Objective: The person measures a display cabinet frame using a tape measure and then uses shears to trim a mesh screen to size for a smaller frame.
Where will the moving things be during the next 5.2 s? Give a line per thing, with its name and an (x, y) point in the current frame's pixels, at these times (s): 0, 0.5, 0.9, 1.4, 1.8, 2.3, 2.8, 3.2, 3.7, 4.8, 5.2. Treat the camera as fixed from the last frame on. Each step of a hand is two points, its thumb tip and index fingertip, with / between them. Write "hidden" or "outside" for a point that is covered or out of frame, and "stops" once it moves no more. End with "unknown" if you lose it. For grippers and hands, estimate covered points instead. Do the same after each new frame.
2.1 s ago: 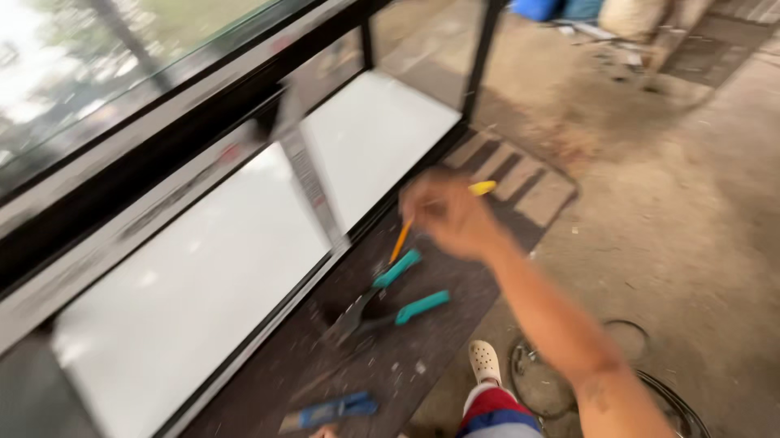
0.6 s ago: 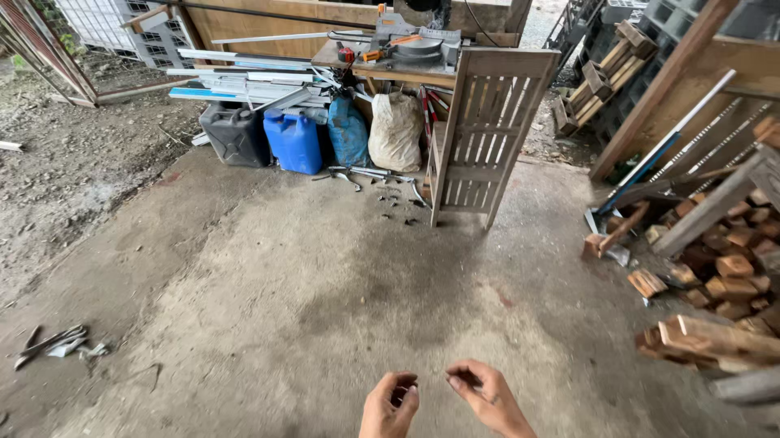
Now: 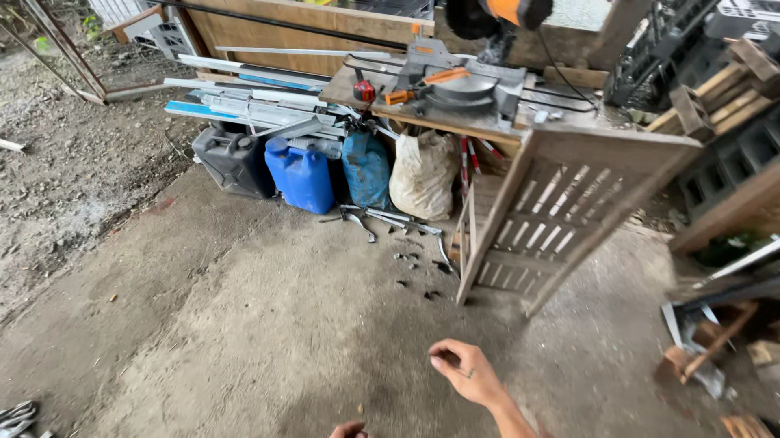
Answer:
red tape measure with yellow blade: (364, 91) (364, 91) (364, 91) (346, 88) (257, 127) (270, 242) (281, 353) outside outside hidden hidden
left hand: (365, 425)/(364, 418) (316, 209)/(317, 208) (307, 154)/(309, 154) (290, 113)/(290, 115) (254, 126)/(248, 135) (263, 223)/(249, 241) (282, 334)/(257, 370) outside outside unknown
right hand: (433, 360)/(433, 357) (357, 174)/(359, 172) (345, 101)/(358, 86) (335, 90)/(345, 79) (260, 116)/(252, 117) (263, 239)/(254, 251) (187, 373)/(170, 387) outside outside unknown

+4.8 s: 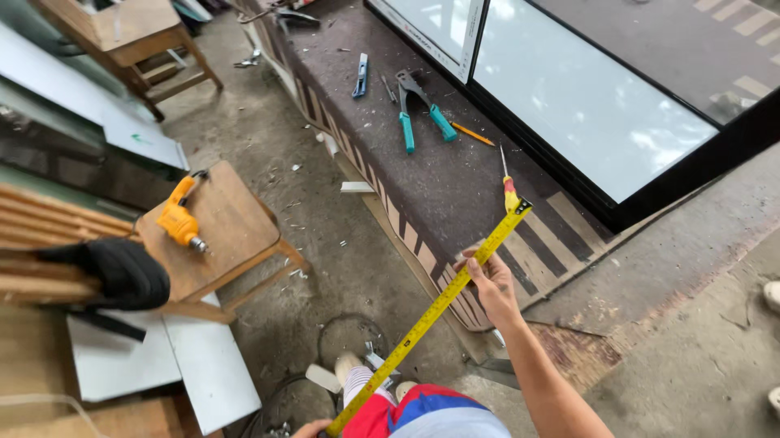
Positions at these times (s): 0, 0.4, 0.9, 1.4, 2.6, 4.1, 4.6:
red tape measure with yellow blade: (327, 433) (266, 247) (256, 69) outside outside outside outside
left hand: (345, 427)/(352, 406) (277, 270)/(285, 247) (256, 87)/(279, 72) (291, 13)/(310, 6) (348, 7)/outside outside outside
right hand: (471, 260)/(466, 254) (443, 209)/(442, 209) (527, 182)/(531, 184) (517, 146)/(518, 149) (528, 93)/(527, 90) (534, 75)/(542, 77) (522, 65)/(529, 67)

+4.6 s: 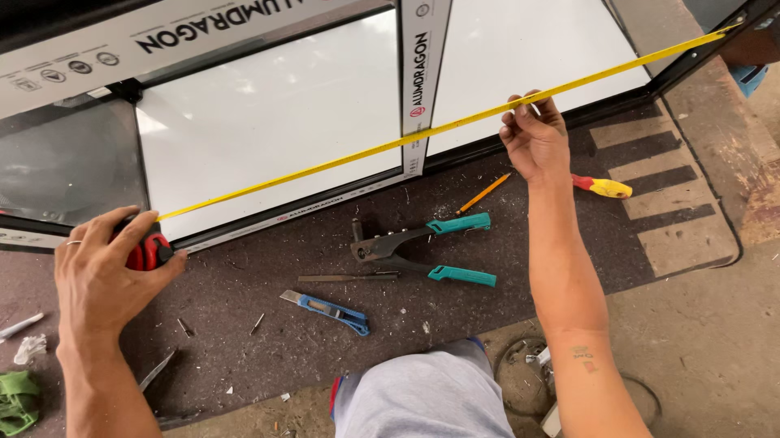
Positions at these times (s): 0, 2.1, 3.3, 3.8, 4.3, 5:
red tape measure with yellow blade: (146, 248) (26, 243) (350, 25) (347, 27) (6, 252) (23, 233)
right hand: (521, 105)/(531, 98) outside outside outside outside outside

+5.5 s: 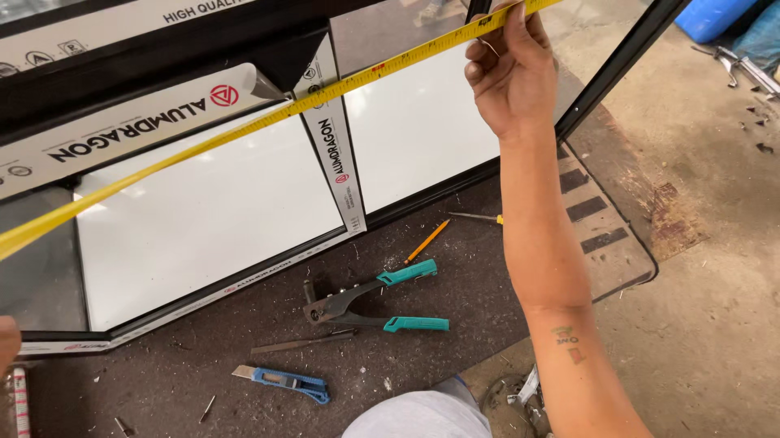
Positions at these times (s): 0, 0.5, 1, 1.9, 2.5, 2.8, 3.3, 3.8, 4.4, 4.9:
red tape measure with yellow blade: (250, 127) (15, 380) (119, 355) (146, 343) (154, 346) (159, 347) (166, 342) stops
right hand: (524, 11)/(507, 11) (459, 120)/(448, 122) (456, 173)/(448, 173) (449, 179)/(446, 179) (449, 182)/(447, 181) (450, 182)/(449, 179) (451, 183)/(450, 181) stops

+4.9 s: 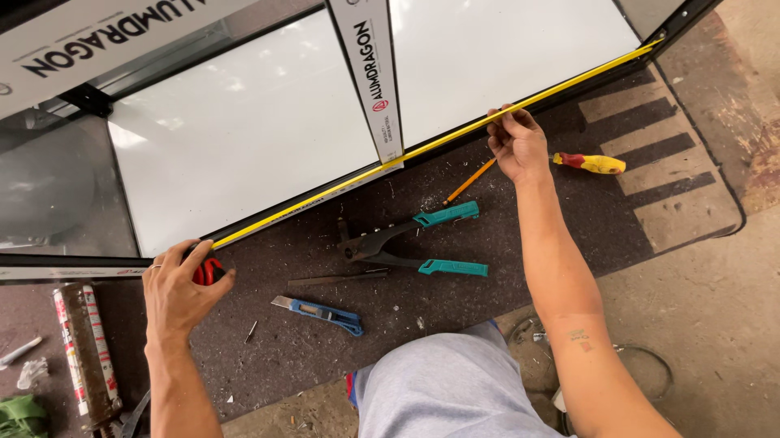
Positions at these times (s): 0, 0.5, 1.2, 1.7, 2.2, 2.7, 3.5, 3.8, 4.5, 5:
red tape measure with yellow blade: (206, 270) (204, 269) (209, 288) (244, 358) (230, 363) (164, 351) (182, 346) (182, 346) hidden hidden
left hand: (232, 275)/(208, 245) (228, 275)/(204, 244) (230, 295)/(210, 262) (253, 378)/(243, 335) (226, 391)/(219, 347) (211, 360)/(185, 315) (124, 367)/(131, 360) (261, 361)/(254, 369) (577, 267)/(577, 258) (771, 111)/(755, 106)
right hand: (506, 112)/(508, 108) (507, 109)/(508, 106) (505, 115)/(506, 113) (544, 150)/(528, 152) (324, 284)/(312, 290) (298, 318)/(304, 309) (324, 286)/(327, 277) (397, 318)/(401, 309) (645, 318)/(636, 316) outside

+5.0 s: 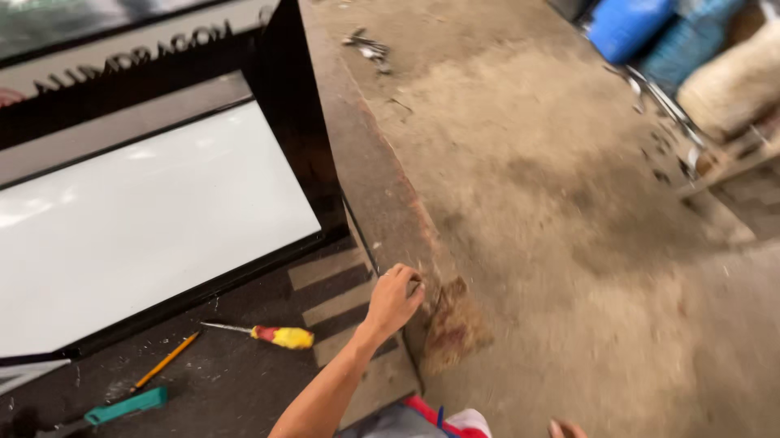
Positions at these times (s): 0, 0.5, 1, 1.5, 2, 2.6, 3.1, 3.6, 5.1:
left hand: (421, 288)/(413, 281) (446, 228)/(434, 218) (430, 114)/(426, 116) outside outside outside outside outside outside

